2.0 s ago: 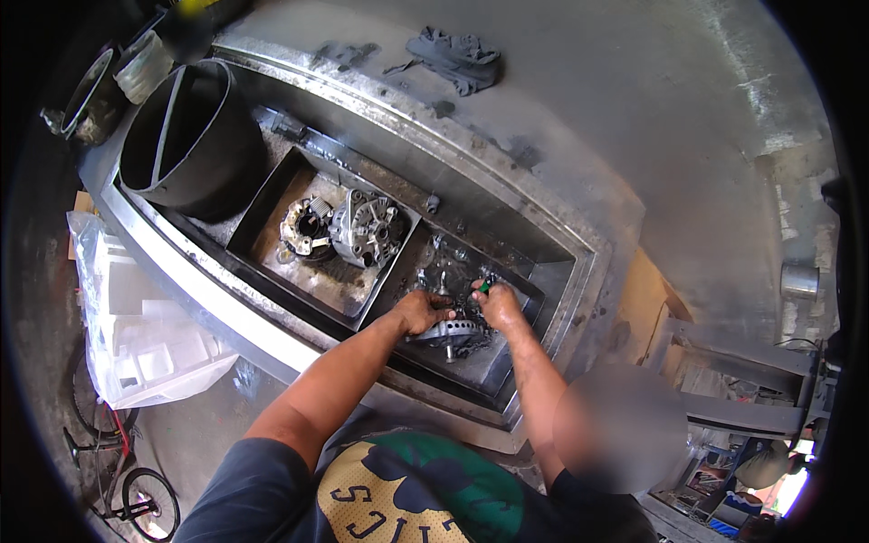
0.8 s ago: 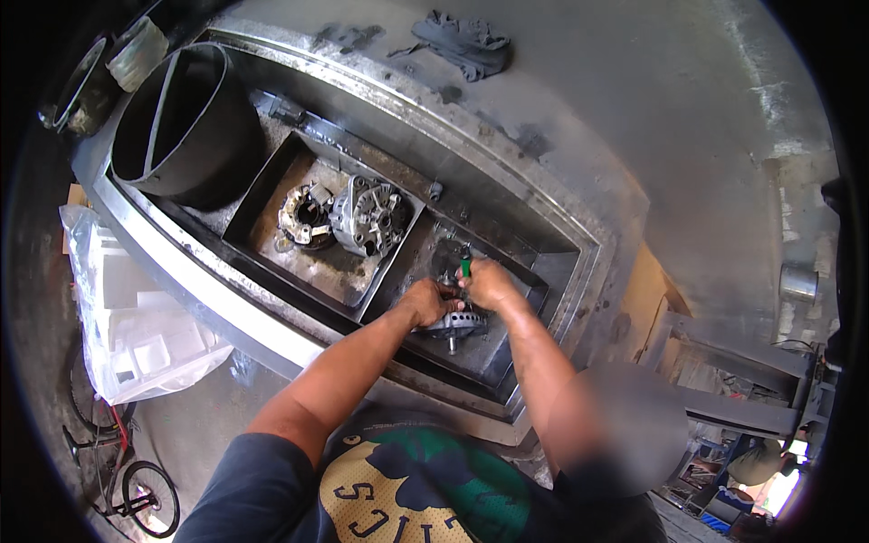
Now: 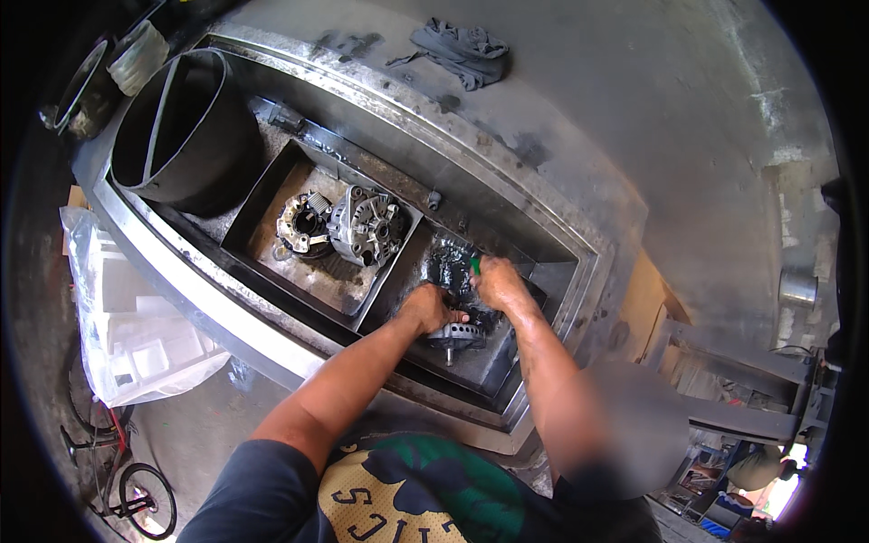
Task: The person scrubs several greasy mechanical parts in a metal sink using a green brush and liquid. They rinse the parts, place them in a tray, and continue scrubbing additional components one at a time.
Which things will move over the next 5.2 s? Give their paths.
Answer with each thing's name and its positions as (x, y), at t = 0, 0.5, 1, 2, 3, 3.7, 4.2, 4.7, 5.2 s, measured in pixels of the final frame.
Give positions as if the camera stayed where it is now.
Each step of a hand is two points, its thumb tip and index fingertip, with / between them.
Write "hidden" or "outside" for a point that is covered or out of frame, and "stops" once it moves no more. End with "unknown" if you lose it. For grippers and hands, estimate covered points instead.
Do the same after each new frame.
green-handled brush: (475, 269) (484, 293) (483, 268) (485, 276) (456, 265) (458, 275) (480, 283) (468, 276) (464, 276)
left hand: (467, 318)/(445, 300) (468, 321)/(435, 310) (452, 312)/(416, 287) (453, 309)/(439, 280) (458, 312)/(436, 287) (459, 314)/(436, 293) (466, 311)/(435, 295) (451, 320)/(427, 309) (445, 318)/(435, 311)
right hand: (467, 281)/(474, 275) (470, 300)/(471, 300) (464, 275)/(471, 274) (476, 274)/(484, 279) (453, 271)/(460, 268) (453, 276)/(460, 275) (471, 281)/(481, 278) (464, 275)/(474, 275) (454, 282)/(462, 280)

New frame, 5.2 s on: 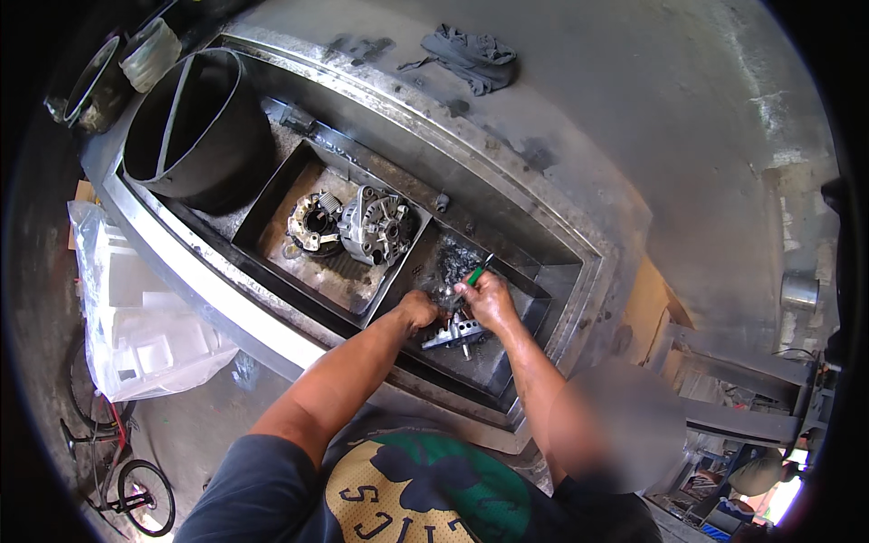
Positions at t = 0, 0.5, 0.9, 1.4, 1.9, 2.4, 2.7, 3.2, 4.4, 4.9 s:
green-handled brush: (471, 280) (453, 276) (495, 275) (494, 276) (503, 273) (516, 295) (507, 279) (505, 280) (486, 277) (491, 266)
left hand: (451, 321)/(441, 314) (457, 323)/(442, 308) (459, 323)/(441, 303) (453, 318)/(431, 309) (457, 313)/(449, 304) (460, 314)/(459, 300) (457, 313)/(457, 303) (457, 317)/(452, 308) (457, 323)/(420, 300) (461, 323)/(429, 304)
right hand: (461, 286)/(469, 284) (449, 281)/(459, 278) (477, 277)/(483, 276) (476, 283)/(476, 284) (487, 276)/(492, 275) (499, 292)/(503, 294) (488, 281)/(491, 282) (489, 279)/(493, 280) (467, 278)/(465, 279) (474, 269)/(481, 269)

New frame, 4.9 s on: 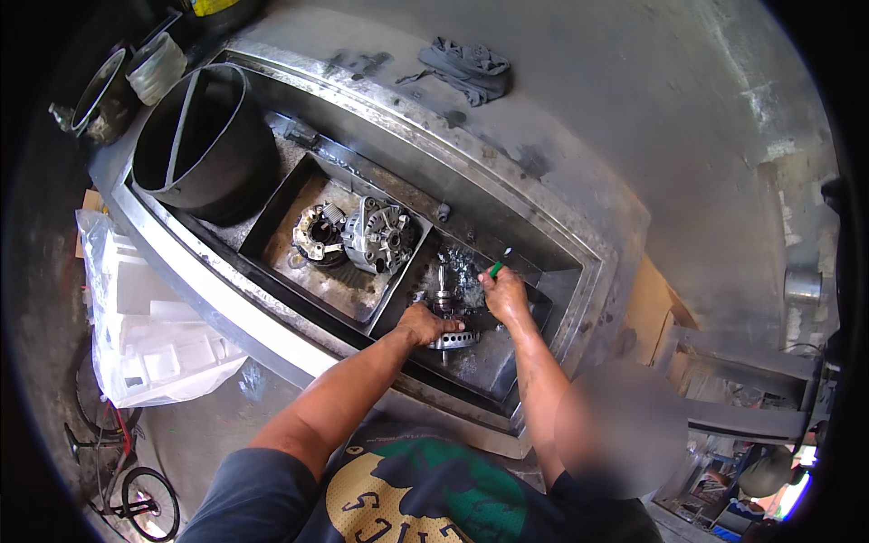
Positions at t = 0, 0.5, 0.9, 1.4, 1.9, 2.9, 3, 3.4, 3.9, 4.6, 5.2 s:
green-handled brush: (493, 273) (483, 282) (487, 300) (485, 316) (511, 312) (463, 327) (492, 311) (498, 297) (508, 302) (481, 311) (511, 299)
alternator housing with rotor shaft: (448, 333) (450, 323) (451, 318) (455, 319) (459, 317) (446, 321) (454, 319) (452, 316) (452, 319) (443, 320) (462, 322)
left hand: (464, 330)/(433, 312) (462, 313)/(429, 320) (461, 331)/(447, 299) (457, 330)/(442, 304) (461, 327)/(447, 304) (454, 332)/(440, 305) (453, 334)/(438, 305) (444, 335)/(436, 312) (435, 342)/(415, 312) (436, 333)/(422, 312) (466, 329)/(450, 302)
right hand: (476, 276)/(484, 276) (471, 284)/(474, 283) (480, 297)/(483, 297) (472, 314)/(478, 312) (502, 306)/(506, 304) (462, 316)/(470, 314) (475, 312)/(481, 308) (478, 295)/(483, 292) (489, 298)/(494, 294) (474, 300)/(472, 300) (488, 302)/(494, 300)

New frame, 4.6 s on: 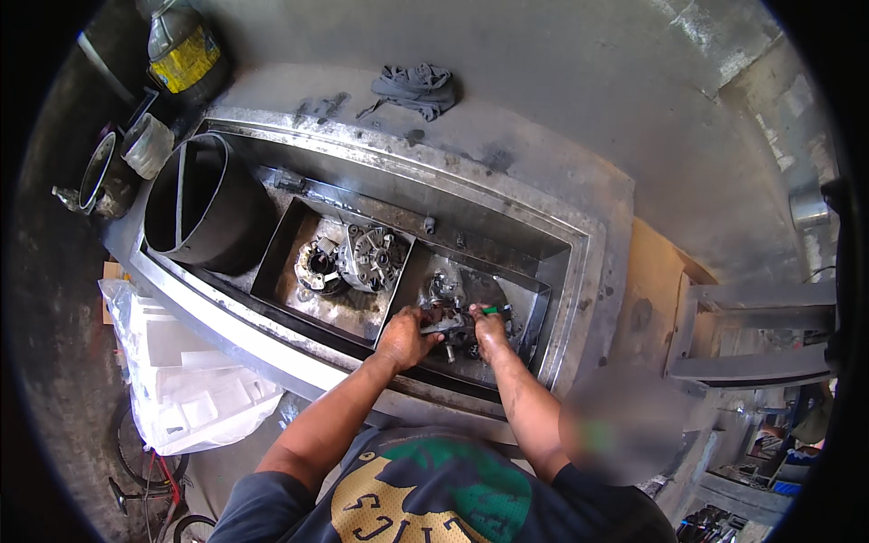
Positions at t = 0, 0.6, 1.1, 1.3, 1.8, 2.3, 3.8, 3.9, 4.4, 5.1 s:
green-handled brush: (486, 311) (503, 292) (494, 298) (477, 306) (492, 306) (461, 296) (435, 316) (444, 291) (444, 301) (504, 301)
alternator housing with rotor shaft: (445, 324) (464, 324) (463, 322) (456, 323) (462, 323) (449, 326) (449, 338) (454, 334) (451, 332) (464, 325)
left hand: (440, 338)/(425, 321) (468, 329)/(450, 307) (466, 330)/(454, 296) (464, 332)/(448, 304) (466, 335)/(454, 305) (462, 343)/(424, 300) (444, 359)/(417, 343) (450, 351)/(421, 342) (444, 349)/(418, 327) (454, 332)/(437, 311)
right hand: (477, 301)/(476, 302) (482, 299)/(488, 296) (474, 299)/(479, 298) (464, 308)/(469, 305) (478, 306)/(485, 304) (454, 292)/(460, 291) (427, 324)/(426, 321) (434, 307)/(432, 302) (439, 306)/(436, 299) (487, 292)/(481, 295)

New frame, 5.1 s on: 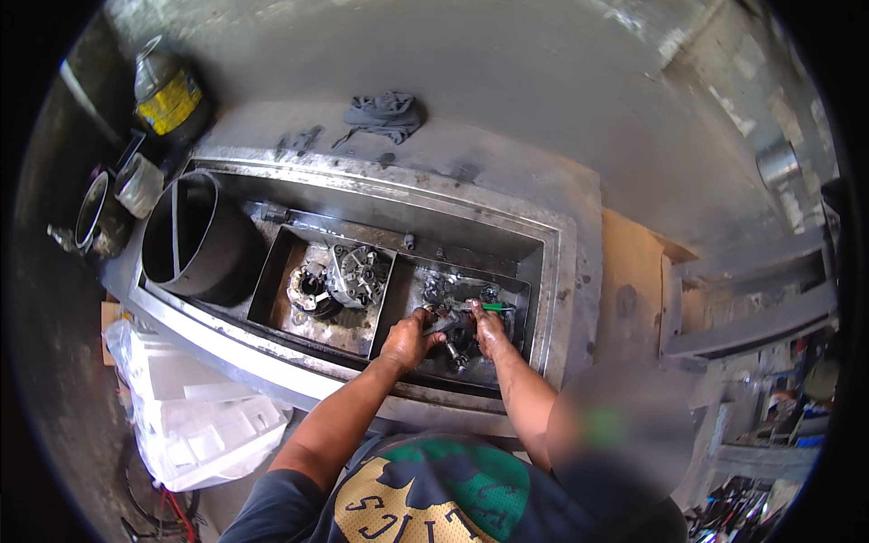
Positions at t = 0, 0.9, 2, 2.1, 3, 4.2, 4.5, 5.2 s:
green-handled brush: (489, 307) (453, 281) (457, 279) (448, 295) (446, 286) (455, 294) (491, 303) (462, 294)
alternator housing with rotor shaft: (452, 333) (433, 332) (447, 339) (453, 339) (450, 329) (454, 326) (460, 330) (461, 326)
left hand: (443, 339)/(425, 321) (444, 340)/(411, 297) (444, 324)/(430, 317) (445, 326)/(430, 320) (456, 349)/(427, 312) (464, 345)/(444, 311) (447, 366)/(445, 306) (468, 338)/(438, 322)
right hand: (471, 300)/(466, 304) (443, 281)/(438, 277) (443, 286)/(450, 284) (440, 294)/(448, 293) (437, 288)/(449, 289) (448, 299)/(455, 295) (478, 306)/(486, 305) (452, 297)/(457, 294)

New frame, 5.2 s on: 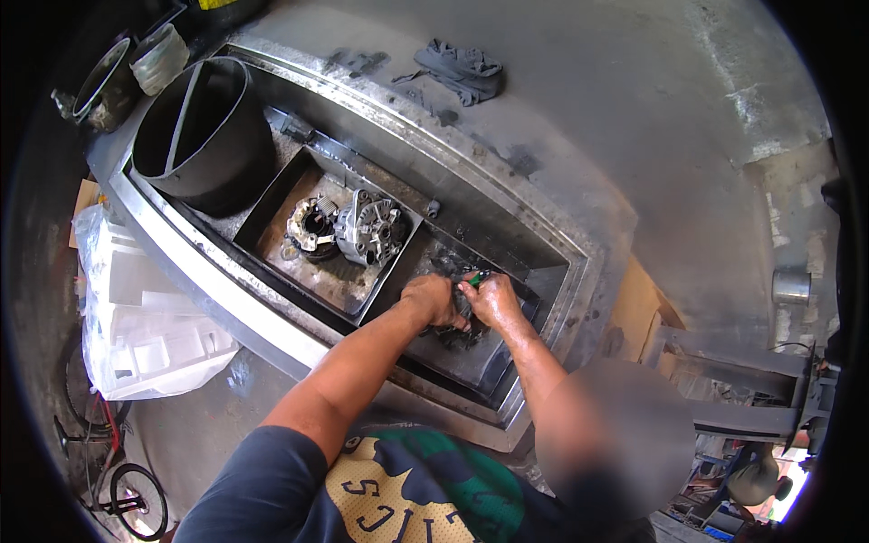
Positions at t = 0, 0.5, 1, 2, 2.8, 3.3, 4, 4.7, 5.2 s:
green-handled brush: (472, 282) (460, 295) (504, 285) (466, 300) (501, 310) (467, 291) (449, 292) (454, 265) (524, 308)
left hand: (463, 329)/(435, 301) (458, 337)/(426, 300) (438, 348)/(433, 288) (461, 330)/(442, 286) (458, 339)/(431, 315) (451, 332)/(432, 306) (460, 326)/(438, 309) (455, 324)/(426, 296) (460, 329)/(428, 272)
right hand: (462, 283)/(467, 280) (453, 289)/(456, 287) (493, 281)/(498, 274) (460, 292)/(464, 285) (492, 308)/(494, 302) (463, 287)/(468, 287) (445, 296)/(448, 291) (442, 277)/(444, 272) (511, 298)/(512, 292)

